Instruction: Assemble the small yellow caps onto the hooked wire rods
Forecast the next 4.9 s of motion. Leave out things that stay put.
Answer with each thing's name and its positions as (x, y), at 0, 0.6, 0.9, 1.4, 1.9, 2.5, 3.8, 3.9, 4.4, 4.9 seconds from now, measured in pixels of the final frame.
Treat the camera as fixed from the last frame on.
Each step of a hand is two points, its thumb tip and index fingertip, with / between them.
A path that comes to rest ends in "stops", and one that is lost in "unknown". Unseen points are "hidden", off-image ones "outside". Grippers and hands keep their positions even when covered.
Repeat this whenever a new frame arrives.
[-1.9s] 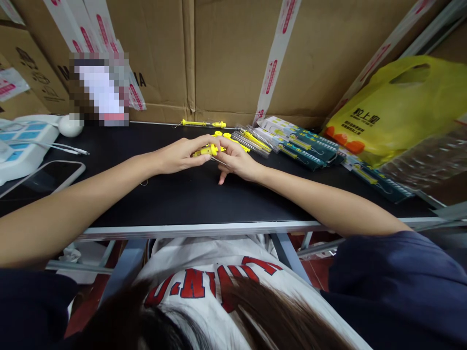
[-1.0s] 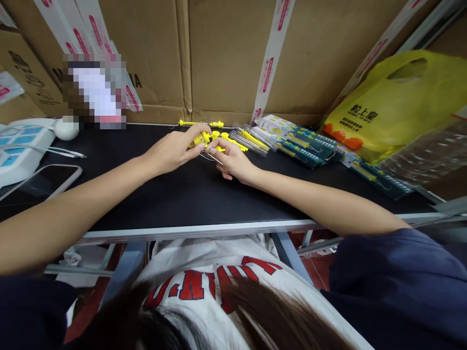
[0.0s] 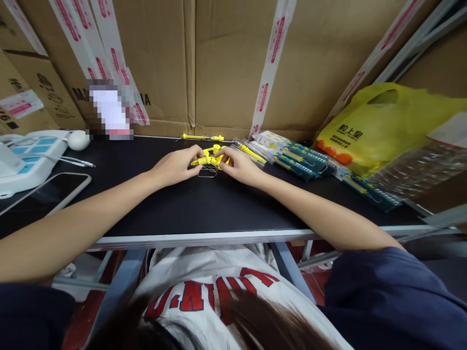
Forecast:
yellow rod with round end and wire hook: (197, 162) (196, 161) (197, 160) (198, 166) (199, 168) (198, 166) (193, 166) (194, 167) (165, 168) (165, 168)
small yellow cap: (207, 159) (207, 158) (209, 158) (212, 164) (213, 168) (216, 164) (221, 161) (221, 163) (220, 171) (223, 164)
left hand: (201, 167)/(202, 159) (205, 163)/(207, 156) (206, 162)/(208, 155) (207, 168)/(210, 163) (207, 173)/(213, 163) (206, 171)/(212, 161) (203, 170)/(205, 163) stops
right hand: (221, 166)/(215, 159) (213, 176)/(217, 173) (212, 176)/(206, 176) (216, 172)/(212, 161) (214, 173)/(218, 166) (217, 171)/(223, 161) (220, 166)/(224, 158) (220, 169)/(221, 163) (219, 175)/(220, 171) (218, 157)/(227, 163)

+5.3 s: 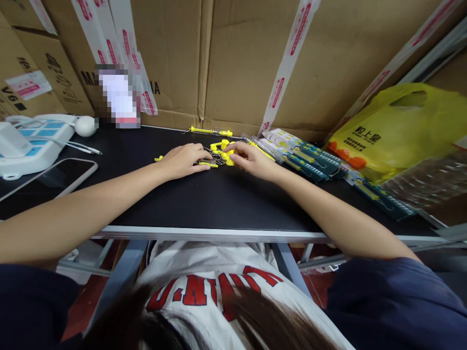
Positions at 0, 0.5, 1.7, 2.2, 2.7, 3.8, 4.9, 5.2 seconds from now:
small yellow cap: (229, 158) (228, 165) (223, 158) (248, 133) (237, 149) (235, 152) hidden hidden
left hand: (210, 167)/(211, 160) (210, 167)/(211, 159) (224, 177)/(219, 177) (222, 176)/(212, 180) (220, 176)/(210, 180) (214, 144)/(217, 144) (222, 160)/(225, 159) (220, 156)/(222, 150)
right hand: (226, 160)/(225, 159) (224, 170)/(225, 166) (225, 155)/(218, 147) (243, 137)/(233, 127) (230, 147)/(233, 146) (232, 154)/(229, 148) (236, 162)/(233, 154) (234, 161)/(231, 153)

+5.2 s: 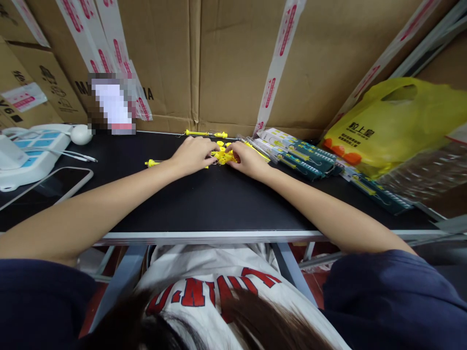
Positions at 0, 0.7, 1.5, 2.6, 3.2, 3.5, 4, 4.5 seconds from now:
yellow rod with round end and wire hook: (161, 163) (189, 156) (217, 149) (225, 149) (214, 157) (212, 154) stops
clear plastic tube: hidden hidden (228, 145) (242, 139) (257, 120) (256, 137) (255, 141) (254, 142)
left hand: (215, 159)/(217, 152) (203, 172)/(205, 167) (207, 155)/(207, 158) (221, 160)/(217, 161) (220, 161)/(218, 162) (221, 163)/(218, 165) (220, 164)/(217, 165) (218, 160)/(217, 163)
right hand: (229, 162)/(226, 155) (220, 170)/(219, 165) (235, 133)/(240, 139) (224, 146)/(220, 150) (256, 125)/(260, 130) (260, 139)/(262, 139) (259, 144)/(262, 142) (257, 140)/(259, 140)

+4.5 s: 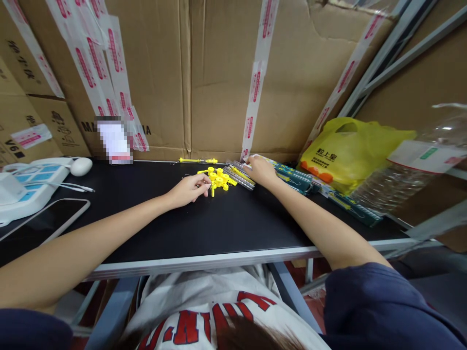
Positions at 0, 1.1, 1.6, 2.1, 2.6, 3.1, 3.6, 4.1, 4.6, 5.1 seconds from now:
right hand: (244, 165)/(246, 165) (214, 179)/(219, 188) (213, 182)/(219, 189) (212, 184)/(217, 193) (213, 182)/(218, 196) (210, 181)/(217, 195) (208, 184)/(213, 196) (211, 183)/(217, 195) (209, 188)/(216, 188) (210, 188)/(214, 194)

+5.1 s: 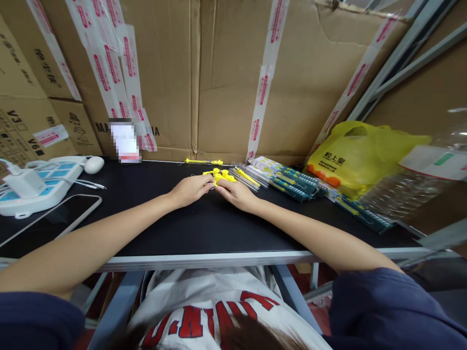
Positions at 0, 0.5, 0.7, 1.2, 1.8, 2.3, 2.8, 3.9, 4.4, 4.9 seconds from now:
yellow rod with round end and wire hook: hidden hidden hidden (207, 180) (206, 178) (198, 183) (207, 184) (208, 171) (213, 174) (211, 176)
left hand: (213, 185)/(211, 189) (213, 183)/(211, 186) (213, 182)/(210, 186) (211, 176)/(210, 179) (209, 171)/(208, 176) (204, 172)/(208, 160) (213, 172)/(211, 157) (203, 174)/(207, 155) (209, 179)/(214, 168) (212, 177)/(210, 182)
right hand: (215, 188)/(219, 194) (214, 182)/(218, 192) (214, 180)/(218, 190) (219, 186)/(224, 186) (217, 195)/(216, 190) (222, 189)/(218, 191) (208, 201)/(208, 196) (222, 173)/(223, 178) (216, 184)/(219, 174) (220, 176)/(225, 176)

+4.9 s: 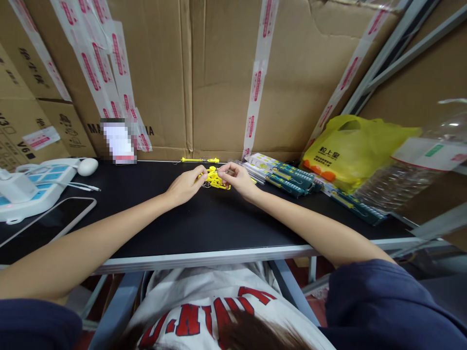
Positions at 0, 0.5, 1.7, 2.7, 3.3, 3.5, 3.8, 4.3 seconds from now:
left hand: (207, 176)/(206, 181) (208, 185)/(210, 184) (206, 189)/(211, 177) (208, 190)/(211, 178) (208, 187)/(209, 176) (208, 187)/(209, 176) (207, 187)/(208, 175) (208, 183)/(208, 171)
right hand: (216, 174)/(220, 174) (213, 178)/(218, 181) (208, 190)/(219, 197) (204, 186)/(215, 200) (206, 181)/(218, 196) (207, 180)/(217, 195) (208, 180)/(217, 195) (209, 176)/(218, 192)

